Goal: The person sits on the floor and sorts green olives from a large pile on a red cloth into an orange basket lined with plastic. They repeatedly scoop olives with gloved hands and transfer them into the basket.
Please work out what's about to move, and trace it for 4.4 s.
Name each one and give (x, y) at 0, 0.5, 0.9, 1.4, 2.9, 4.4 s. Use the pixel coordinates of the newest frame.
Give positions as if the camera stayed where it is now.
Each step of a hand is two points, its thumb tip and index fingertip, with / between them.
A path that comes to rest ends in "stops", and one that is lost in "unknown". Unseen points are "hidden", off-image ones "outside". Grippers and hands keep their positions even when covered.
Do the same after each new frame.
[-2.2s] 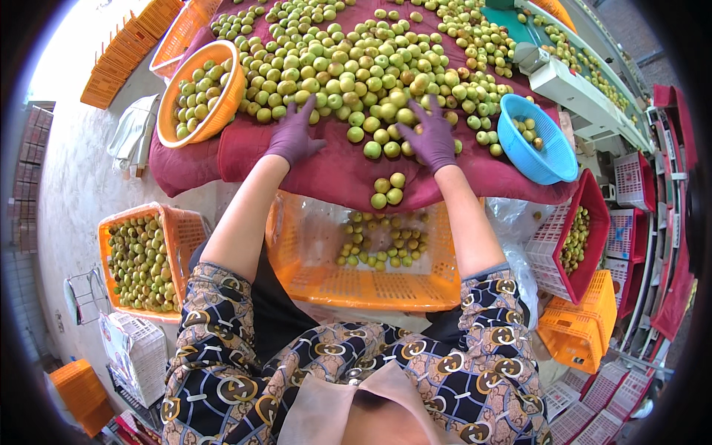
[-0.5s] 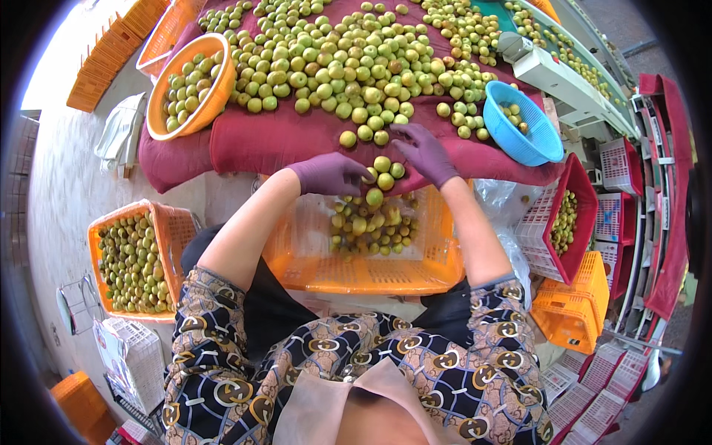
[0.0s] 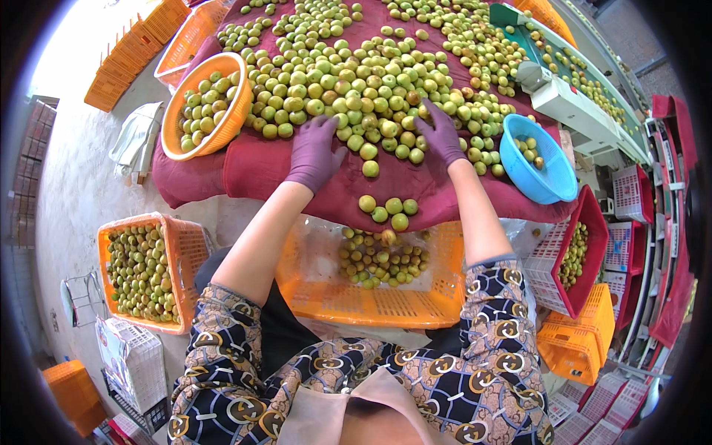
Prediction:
bunch of green olives: (376, 122) (382, 197) (386, 195) (385, 196) (385, 196) (372, 168)
left hand: (342, 155)/(339, 126) (362, 208)/(378, 192) (337, 191)/(346, 188) (346, 178)/(346, 170) (471, 93)/(475, 103) (298, 133)/(297, 102)
right hand: (410, 122)/(416, 106) (394, 206)/(386, 177) (401, 143)/(399, 131) (369, 109)/(363, 100) (553, 164)/(541, 148) (398, 110)/(396, 101)

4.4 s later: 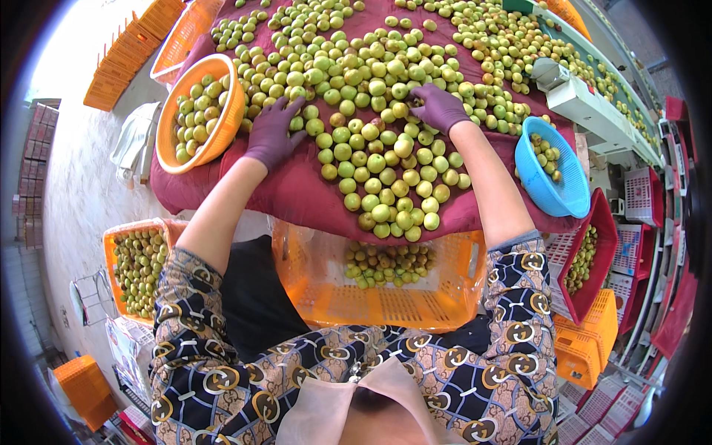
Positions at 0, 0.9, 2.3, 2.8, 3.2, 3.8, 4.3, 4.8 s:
bunch of green olives: (384, 167) (402, 181) (385, 181) (383, 170) (402, 189) (398, 178) (387, 254) (383, 265)
left hand: (304, 132)/(303, 98) (380, 133)/(386, 126) (334, 176)/(342, 149) (332, 178)/(330, 139) (374, 195)/(384, 152) (352, 187)/(365, 136) (377, 255)/(396, 227) (314, 99)/(299, 77)
right hand: (412, 108)/(411, 98) (476, 149)/(466, 160) (418, 186)/(418, 178) (406, 179)/(407, 180) (562, 154)/(552, 145) (431, 165)/(440, 150) (409, 244)/(410, 227) (480, 103)/(493, 92)

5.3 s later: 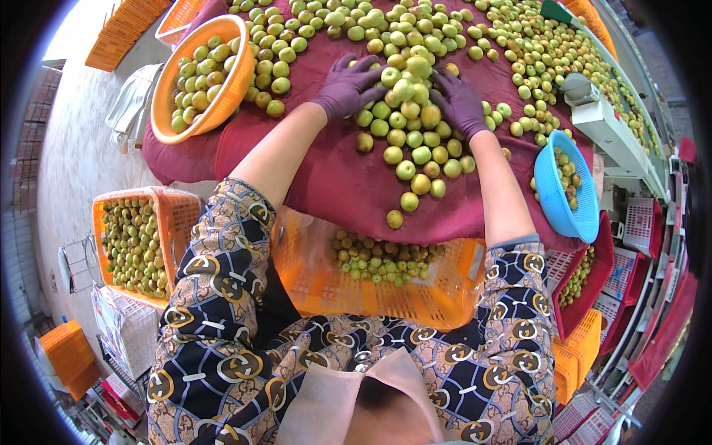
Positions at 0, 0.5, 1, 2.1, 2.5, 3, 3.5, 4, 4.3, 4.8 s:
left hand: (382, 92)/(387, 68) (352, 164)/(358, 147) (397, 181)/(414, 159) (351, 124)/(348, 114) (352, 116)/(353, 105) (389, 119)/(392, 99) (405, 132)/(410, 102) (384, 111)/(382, 86) (402, 183)/(411, 154) (388, 123)/(392, 109)
right hand: (429, 91)/(430, 70) (391, 179)/(392, 166) (409, 174)/(406, 150) (419, 115)/(423, 92) (379, 149)/(368, 124) (401, 136)/(396, 133) (564, 176)/(557, 155) (490, 135)/(493, 128) (424, 167)/(429, 154) (469, 150)/(474, 136)

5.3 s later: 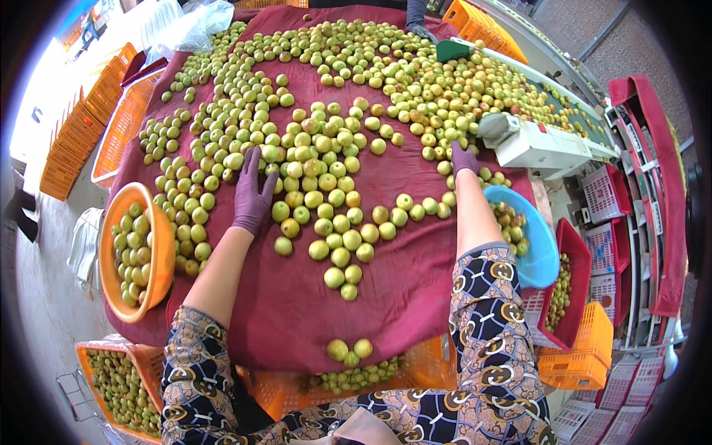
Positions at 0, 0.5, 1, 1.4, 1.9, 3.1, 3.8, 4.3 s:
left hand: (275, 173)/(257, 147) (271, 157)/(263, 133) (290, 142)/(292, 124) (290, 235)/(296, 207) (281, 304)/(269, 271) (297, 315)/(287, 294) (275, 293)/(264, 282) (310, 285)/(322, 271)
right hand: (450, 138)/(463, 150) (439, 84)/(429, 90) (330, 123)/(329, 117) (349, 215)/(340, 194) (355, 303)/(349, 288) (481, 285)/(465, 291) (408, 274)/(409, 263) (410, 254)/(408, 245)

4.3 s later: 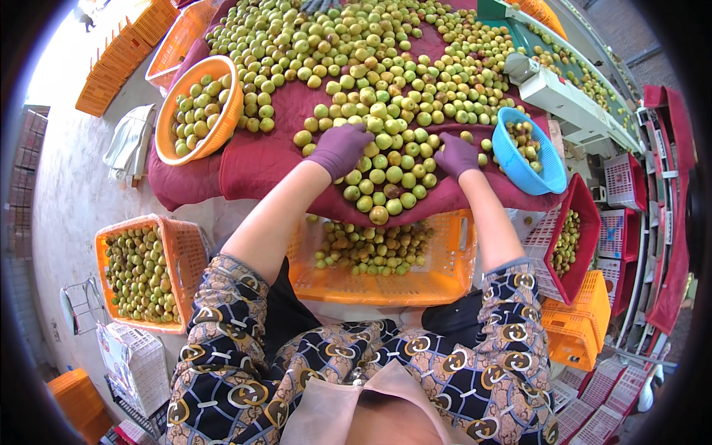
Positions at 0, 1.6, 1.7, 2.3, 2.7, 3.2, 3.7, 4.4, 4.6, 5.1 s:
left hand: (358, 148)/(370, 138) (343, 168)/(343, 123) (348, 174)/(353, 129) (338, 134)/(335, 99) (338, 134)/(323, 91) (338, 154)/(339, 141) (358, 124)/(357, 107) (360, 101)/(356, 86) (323, 111)/(313, 100) (355, 190)/(359, 145)
right hand: (442, 150)/(441, 144) (386, 168)/(384, 156) (389, 169)/(387, 156) (424, 100)/(420, 87) (337, 117)/(337, 98) (356, 151)/(352, 142) (354, 131)/(352, 118) (536, 147)/(524, 132) (553, 156)/(542, 142) (426, 163)/(425, 144)

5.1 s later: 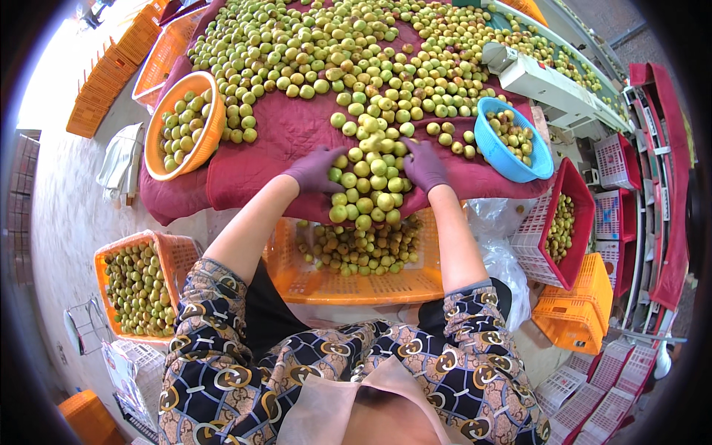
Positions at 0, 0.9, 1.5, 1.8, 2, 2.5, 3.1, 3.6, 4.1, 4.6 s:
dark red olive: hidden hidden (452, 47) (426, 56) (423, 61) (412, 76) (393, 105) (411, 115) (574, 211) hidden
left hand: (338, 193)/(338, 148) (330, 77)/(316, 57) (366, 22)/(359, 9) (374, 43)/(374, 32) (352, 68)/(354, 53) (292, 122)/(288, 102) (320, 204)/(325, 170) (319, 196)/(326, 170) (326, 185)/(326, 165) (338, 184)/(345, 153)
right hand: (406, 160)/(404, 141) (466, 84)/(483, 88) (453, 26)/(447, 31) (414, 30)/(410, 35) (388, 45)/(384, 40) (392, 114)/(392, 97) (394, 133)/(392, 118) (412, 108)/(407, 110) (565, 209)/(556, 199) (352, 171)/(343, 142)

